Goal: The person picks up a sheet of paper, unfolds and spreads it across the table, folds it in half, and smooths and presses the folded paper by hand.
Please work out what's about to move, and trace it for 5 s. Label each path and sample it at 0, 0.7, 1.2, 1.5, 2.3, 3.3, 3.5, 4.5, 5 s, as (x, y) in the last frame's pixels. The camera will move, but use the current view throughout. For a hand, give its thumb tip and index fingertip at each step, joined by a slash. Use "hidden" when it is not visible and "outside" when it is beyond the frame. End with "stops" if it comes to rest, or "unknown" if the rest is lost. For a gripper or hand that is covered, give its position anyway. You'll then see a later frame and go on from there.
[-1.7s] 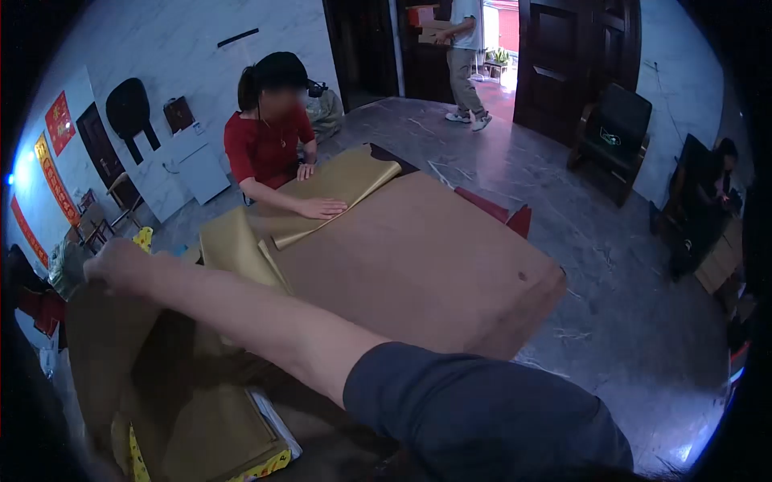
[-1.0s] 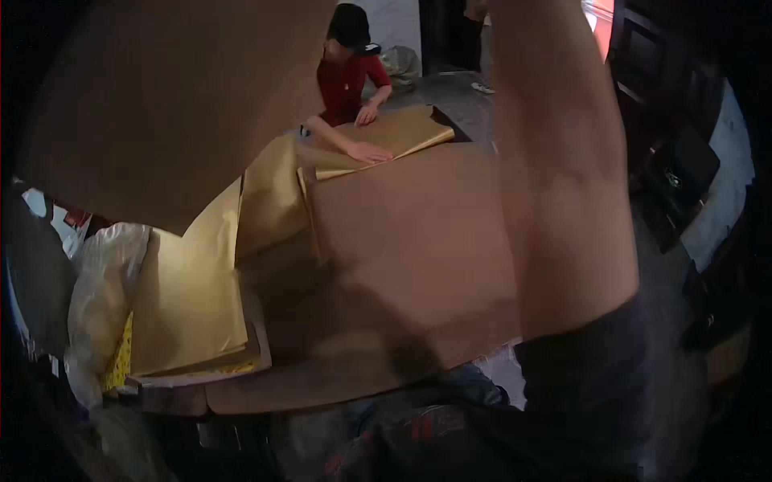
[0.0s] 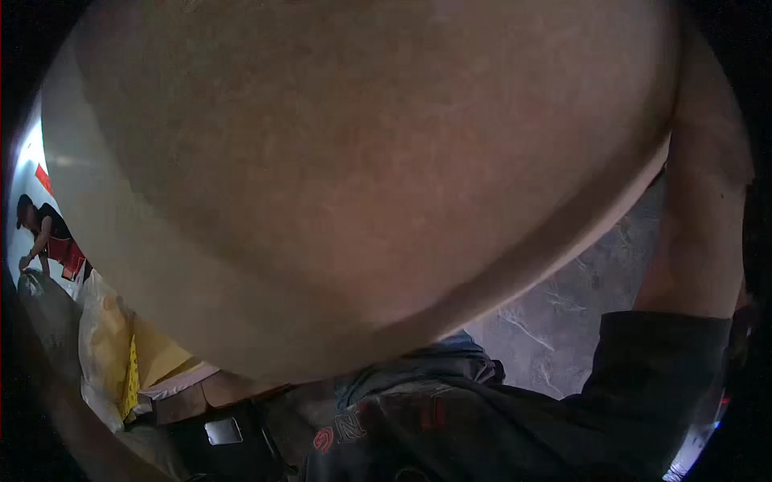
large gold paper sheet: (356, 157) (358, 126) (381, 122) (394, 124) (416, 121) (387, 97) (394, 97) (382, 145) (398, 165)
left hand: (109, 134)/(111, 120) (240, 63)/(243, 58) (270, 67)/(269, 63) (264, 64)/(262, 62) (334, 147)/(330, 142) (236, 93)/(240, 91) (238, 95)/(238, 91) (278, 156)/(278, 155) (297, 176)/(305, 188)
right hand: outside (446, 1)/outside (456, 14)/(457, 12) (469, 8)/(468, 6) outside outside outside (460, 8)/(461, 4) (443, 25)/(446, 24)

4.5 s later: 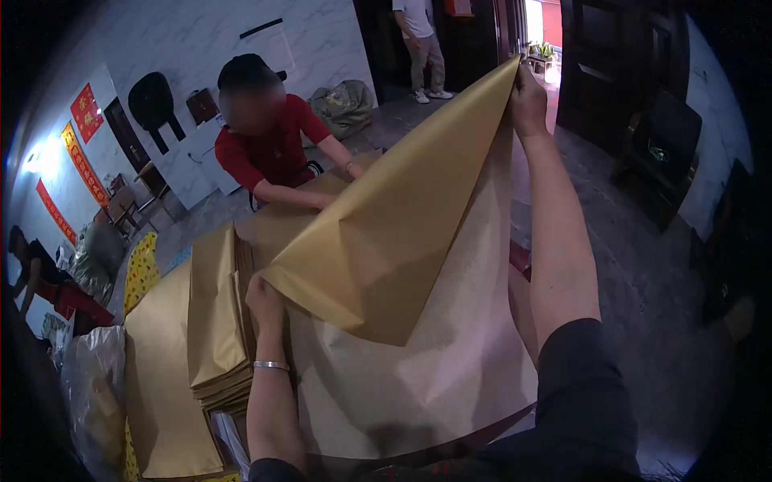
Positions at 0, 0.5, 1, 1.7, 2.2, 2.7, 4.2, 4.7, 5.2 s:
large gold paper sheet: (404, 283) (424, 303) (443, 305) (389, 282) (370, 301) (363, 302) (389, 330) (412, 352) (409, 377)
left hand: (268, 274)/(268, 271) (294, 297)/(304, 303) (451, 258)/(408, 213) (305, 108)/(304, 106) (304, 170)/(298, 169) (291, 190)/(283, 190) (355, 178)/(341, 179) (437, 389)/(436, 379) (432, 427)/(440, 406)
right hand: (508, 73)/(508, 65) (488, 100)/(491, 97) (488, 97)/(489, 94) (504, 104)/(525, 82) (353, 338)/(346, 302) (458, 215)/(462, 222) (431, 333)/(440, 299) (391, 368)/(391, 333) (483, 406)/(486, 385)

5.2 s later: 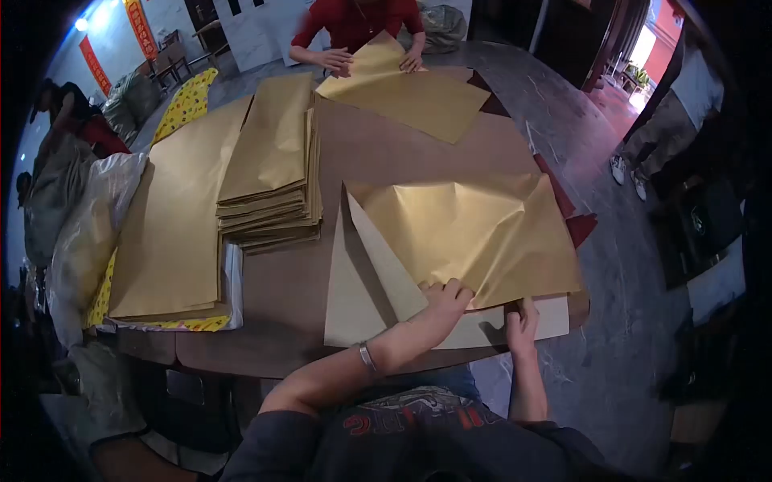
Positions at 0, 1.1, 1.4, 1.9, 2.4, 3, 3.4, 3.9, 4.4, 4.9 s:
large gold paper sheet: (446, 253) (448, 260) (447, 261) (454, 255) (455, 256) (453, 265) (456, 273) (461, 267) (471, 272) (471, 277)
left hand: (448, 312)/(465, 292) (359, 195)/(337, 176) (351, 208)/(342, 209) (345, 172)/(348, 182) (344, 177)/(348, 183) (343, 257)/(334, 232) (338, 258)/(333, 236) (334, 261)/(331, 239) (347, 259)/(336, 231) (349, 267)/(344, 240)
right hand: (499, 312)/(507, 294) (553, 294)/(548, 289) (555, 292)/(548, 288) (561, 301)/(556, 293) (568, 305)/(564, 297) (571, 301)/(566, 300) (558, 306)/(556, 304) (555, 287)/(564, 259) (567, 283)/(574, 267) (562, 299)/(564, 296)

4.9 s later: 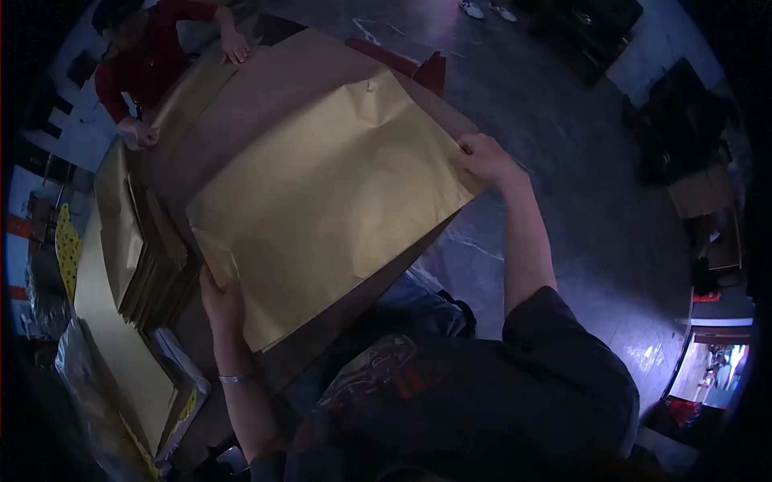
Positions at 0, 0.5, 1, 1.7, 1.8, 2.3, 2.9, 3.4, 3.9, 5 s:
large gold paper sheet: (335, 202) (315, 203) (300, 199) (292, 180) (300, 179) (307, 186) (317, 176) (316, 179) (306, 181) (283, 205)
left hand: (232, 277)/(214, 258) (232, 273)/(213, 257) (230, 281)/(207, 259) (229, 266)/(206, 250) (234, 271)/(222, 257) (232, 270)/(218, 258) (235, 265)/(227, 253) (233, 269)/(221, 255) (236, 267)/(224, 254) (235, 292)/(224, 280)
right hand: (455, 157)/(458, 152) (394, 95)/(410, 89) (354, 61)/(366, 65) (335, 65)/(344, 45) (283, 112)/(282, 88) (409, 61)/(408, 57) (466, 110)/(459, 106) (463, 112)/(456, 103) (445, 119)/(441, 109) (376, 174)/(369, 167)

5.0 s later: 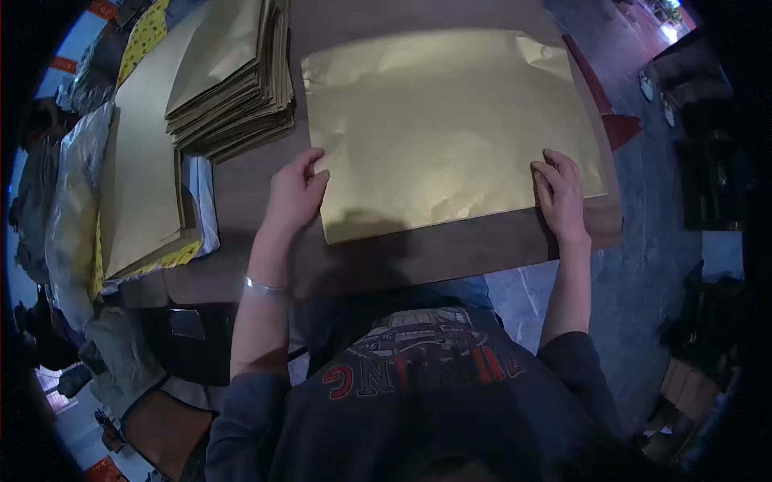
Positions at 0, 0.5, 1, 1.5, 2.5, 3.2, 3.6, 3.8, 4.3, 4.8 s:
large gold paper sheet: (444, 130) (443, 128) (445, 128) (464, 122) (446, 120) (425, 125) (442, 129) (443, 127) (441, 128) (446, 134)
left hand: (324, 175)/(318, 154) (323, 181)/(318, 162) (368, 197)/(365, 177) (395, 225)/(396, 209) (460, 205)/(466, 171) (318, 220)/(318, 205) (347, 242)/(347, 220) (351, 243)/(355, 220) (355, 231)/(365, 214) (329, 207)/(334, 195)
right hand: (540, 175)/(539, 163) (539, 176)/(539, 165) (538, 178)/(538, 166) (493, 192)/(495, 180) (474, 161)/(482, 127) (473, 159)/(481, 125) (584, 134)/(595, 128) (581, 141)/(592, 133) (571, 148)/(581, 131) (506, 156)/(511, 137)

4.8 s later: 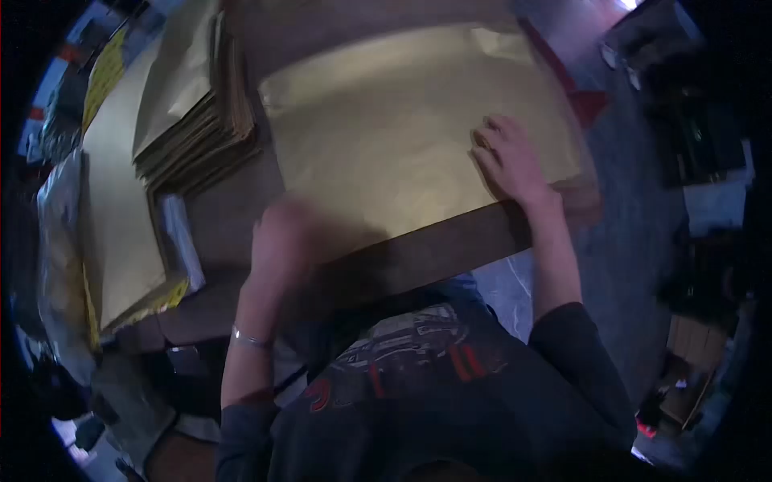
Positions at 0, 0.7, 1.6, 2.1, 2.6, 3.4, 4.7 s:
large gold paper sheet: (416, 139) (432, 115) (414, 109) (405, 106) (407, 109) (404, 128) (414, 120)
left hand: (309, 230)/(312, 217) (391, 211)/(391, 167) (392, 208)/(389, 168) (390, 208)/(385, 171) (391, 212)/(388, 170) (424, 64)/(401, 37) (313, 83)/(291, 63)
right hand: (478, 151)/(482, 131) (437, 128)/(441, 97) (352, 68)/(364, 43) (257, 118)/(260, 89) (442, 39)/(457, 20) (474, 34)/(490, 20) (487, 14)/(497, 4)

